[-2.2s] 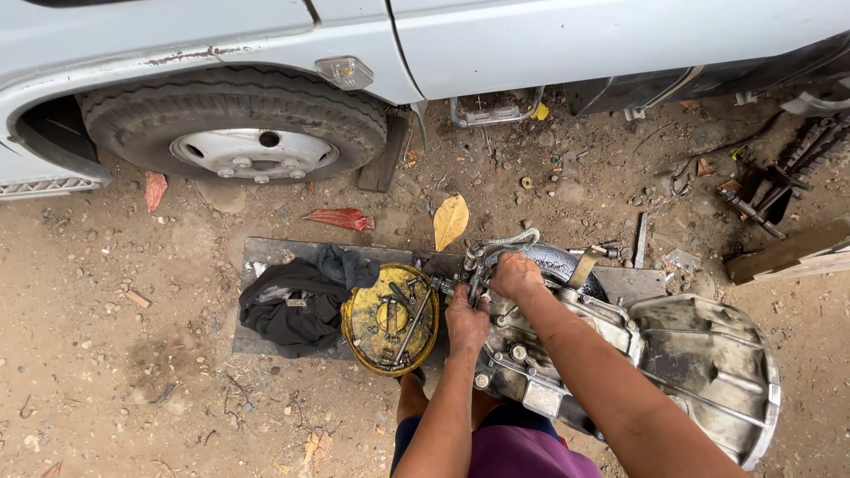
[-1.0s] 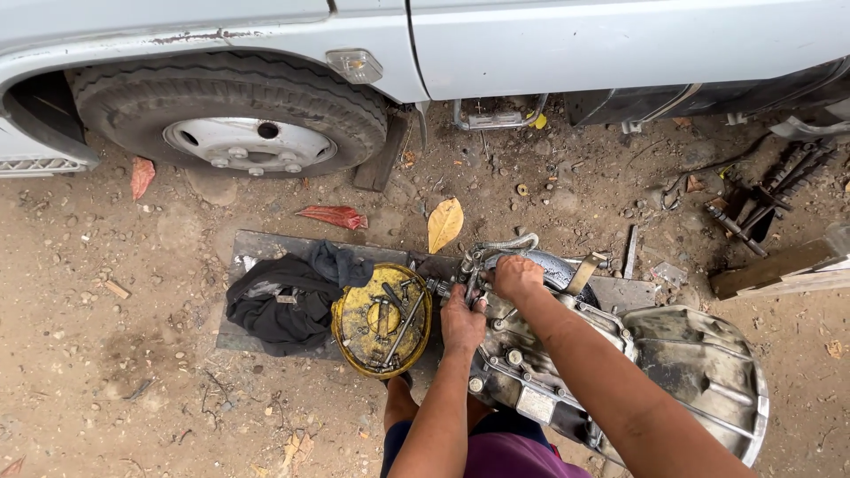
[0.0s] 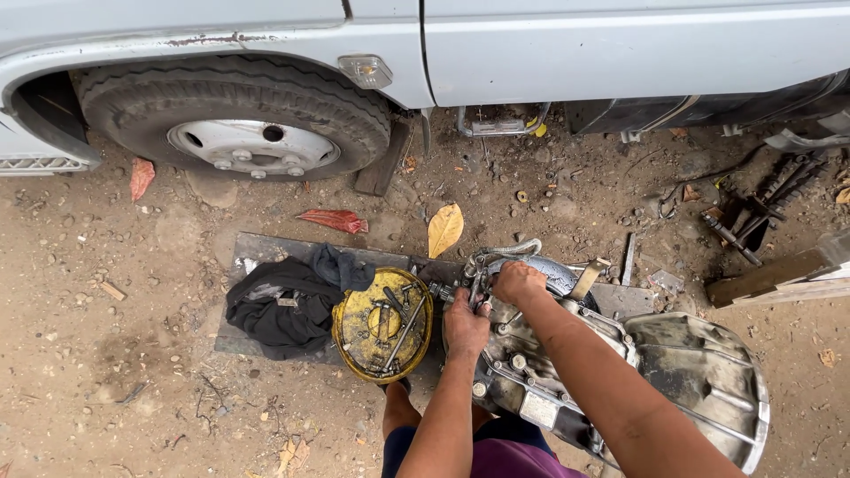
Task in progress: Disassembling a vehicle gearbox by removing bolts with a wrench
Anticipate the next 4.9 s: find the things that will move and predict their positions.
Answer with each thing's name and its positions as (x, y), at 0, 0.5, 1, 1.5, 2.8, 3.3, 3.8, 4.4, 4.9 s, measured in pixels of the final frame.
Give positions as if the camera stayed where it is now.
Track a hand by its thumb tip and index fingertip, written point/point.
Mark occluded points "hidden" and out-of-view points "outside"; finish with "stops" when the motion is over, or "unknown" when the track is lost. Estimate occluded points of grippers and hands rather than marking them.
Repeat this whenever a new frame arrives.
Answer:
right hand: (502, 277)/(514, 276) (502, 272)/(517, 267) (494, 279)/(511, 271) (503, 276)/(510, 277) (507, 278)/(510, 278) (509, 278)/(511, 281) (504, 275)/(516, 271) (496, 261)/(518, 266) (610, 282)/(611, 285)

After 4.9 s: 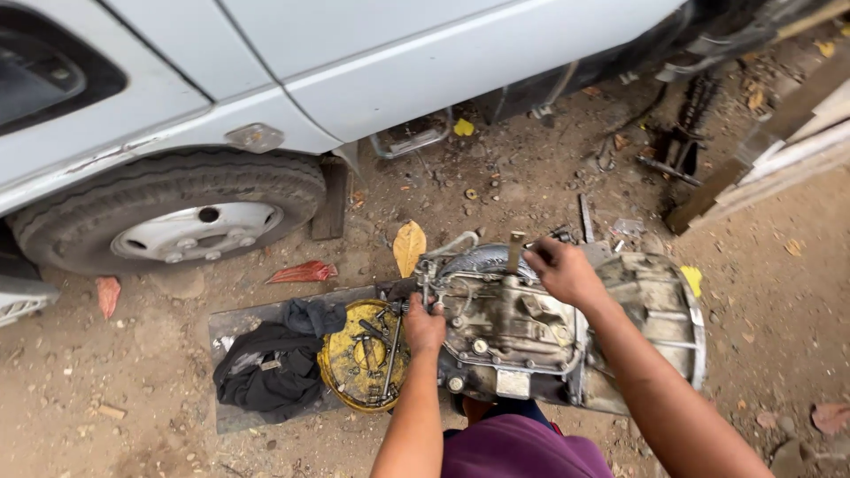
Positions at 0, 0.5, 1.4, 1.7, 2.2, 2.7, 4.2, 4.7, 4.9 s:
left hand: (440, 308)/(434, 303) (440, 316)/(434, 314) (455, 325)/(439, 317) (461, 328)/(441, 320) stops
right hand: (527, 259)/(533, 262) (557, 364)/(568, 315) (551, 343)/(558, 308) (551, 334)/(555, 312) (552, 337)/(555, 315) (550, 321)/(553, 301) (504, 211)/(513, 238) (505, 214)/(515, 239) (503, 217)/(505, 240)

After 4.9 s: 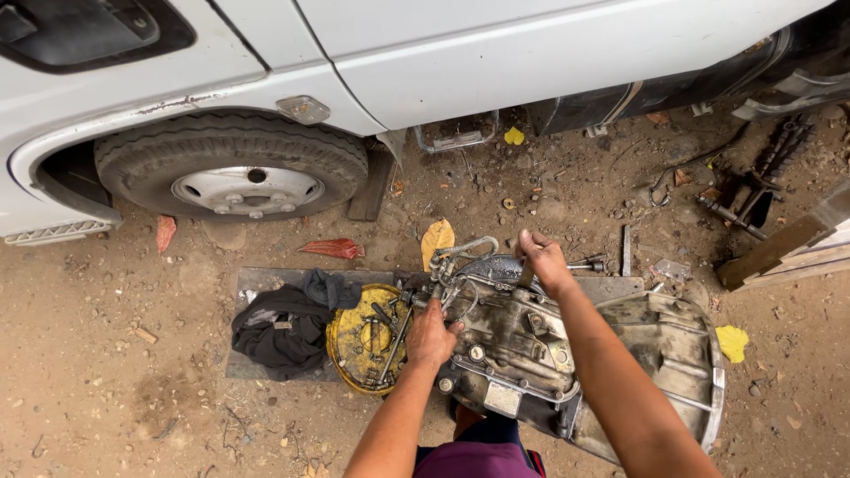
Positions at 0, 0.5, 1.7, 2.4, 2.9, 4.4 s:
silver combination wrench: hidden (476, 248) (482, 236) (487, 260) (481, 267) (485, 276)
left hand: (459, 328)/(443, 319) (477, 288)/(480, 286) (440, 296)/(429, 286) (447, 283)/(435, 286) (439, 277)/(432, 288) (437, 280)/(430, 287)
right hand: (519, 227)/(518, 251) (479, 253)/(475, 260) (451, 274)/(462, 272) (460, 273)/(468, 274) stops

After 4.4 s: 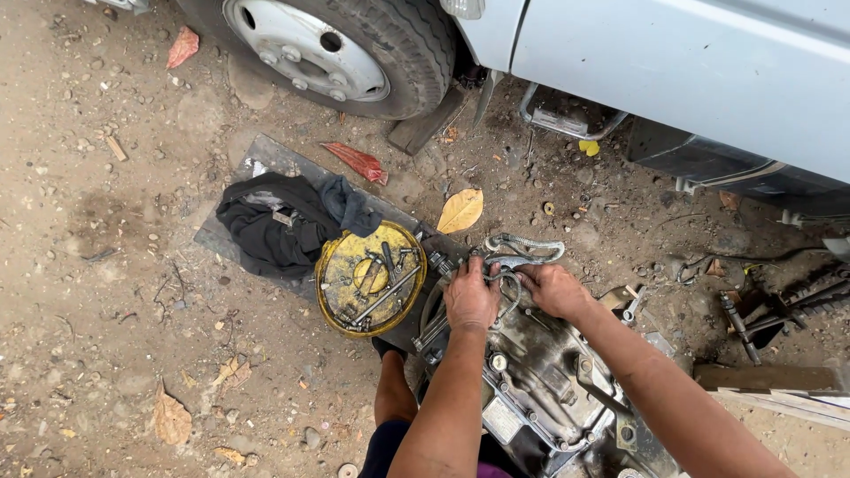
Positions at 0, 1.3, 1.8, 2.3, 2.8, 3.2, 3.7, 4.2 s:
silver combination wrench: (545, 288) (545, 288) (546, 286) (557, 259) (550, 241) (562, 256) stops

